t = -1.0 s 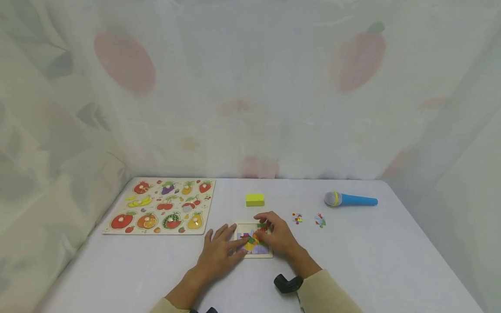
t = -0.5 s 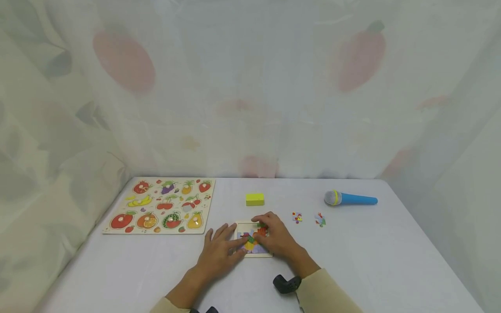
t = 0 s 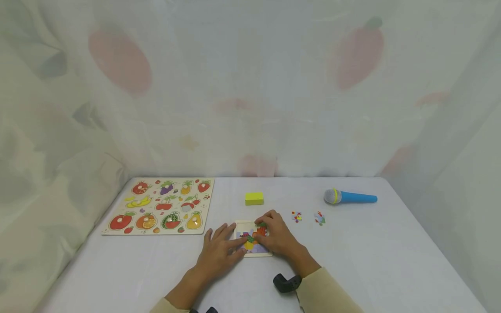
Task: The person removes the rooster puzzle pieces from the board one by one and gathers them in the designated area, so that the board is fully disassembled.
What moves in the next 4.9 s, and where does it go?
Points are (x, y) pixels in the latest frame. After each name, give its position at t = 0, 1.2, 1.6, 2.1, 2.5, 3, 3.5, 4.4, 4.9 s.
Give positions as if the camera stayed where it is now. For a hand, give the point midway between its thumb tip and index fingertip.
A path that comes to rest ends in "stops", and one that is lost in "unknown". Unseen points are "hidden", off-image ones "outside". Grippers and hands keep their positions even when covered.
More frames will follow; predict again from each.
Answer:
red and green jigsaw piece: (262, 230) (263, 230) (262, 228) (263, 224) (267, 216) (285, 210) (314, 208) (341, 219) (340, 219)
right hand: (249, 232) (248, 232) (249, 228) (251, 225) (256, 217) (275, 211) (306, 209) (333, 218) (333, 221)

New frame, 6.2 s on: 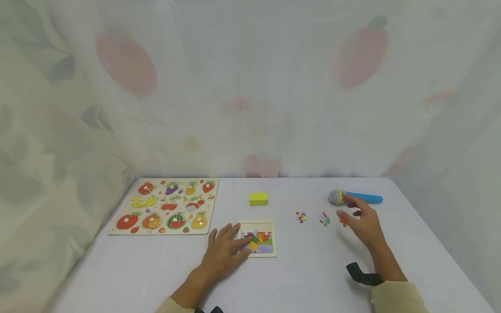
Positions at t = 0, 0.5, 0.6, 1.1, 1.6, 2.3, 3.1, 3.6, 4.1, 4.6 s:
right hand: (336, 204) (305, 202) (297, 204) (265, 210) (246, 221) (242, 233) (242, 236) stops

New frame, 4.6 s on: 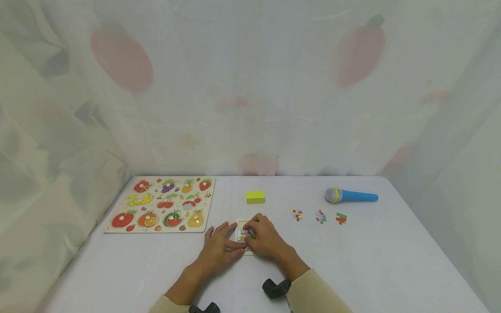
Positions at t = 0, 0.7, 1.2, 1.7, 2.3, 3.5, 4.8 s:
purple and light green jigsaw piece: (243, 234) (243, 233) (244, 233) (243, 233) (243, 232) (250, 225) (303, 228)
right hand: (239, 236) (239, 236) (238, 235) (237, 234) (238, 231) (247, 219) (302, 223)

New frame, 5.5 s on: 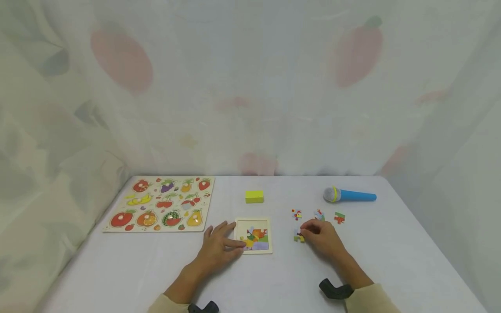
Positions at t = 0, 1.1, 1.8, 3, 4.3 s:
right hand: (296, 232) (299, 222) (287, 207) (249, 223) (244, 232)

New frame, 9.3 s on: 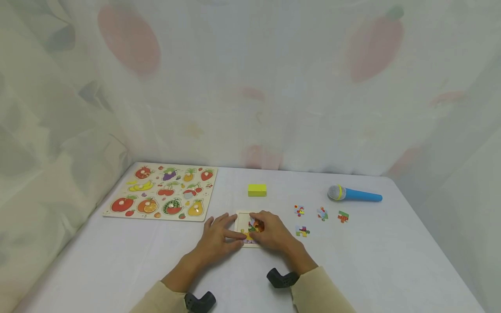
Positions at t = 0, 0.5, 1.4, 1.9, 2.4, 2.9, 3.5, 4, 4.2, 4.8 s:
dark green and yellow jigsaw piece: (253, 225) (253, 226) (275, 214) (305, 221) (324, 227) (324, 233) stops
right hand: (243, 225) (247, 219) (274, 208) (306, 216) (323, 220) (322, 227) (324, 219) (331, 211) (330, 209) (310, 205)

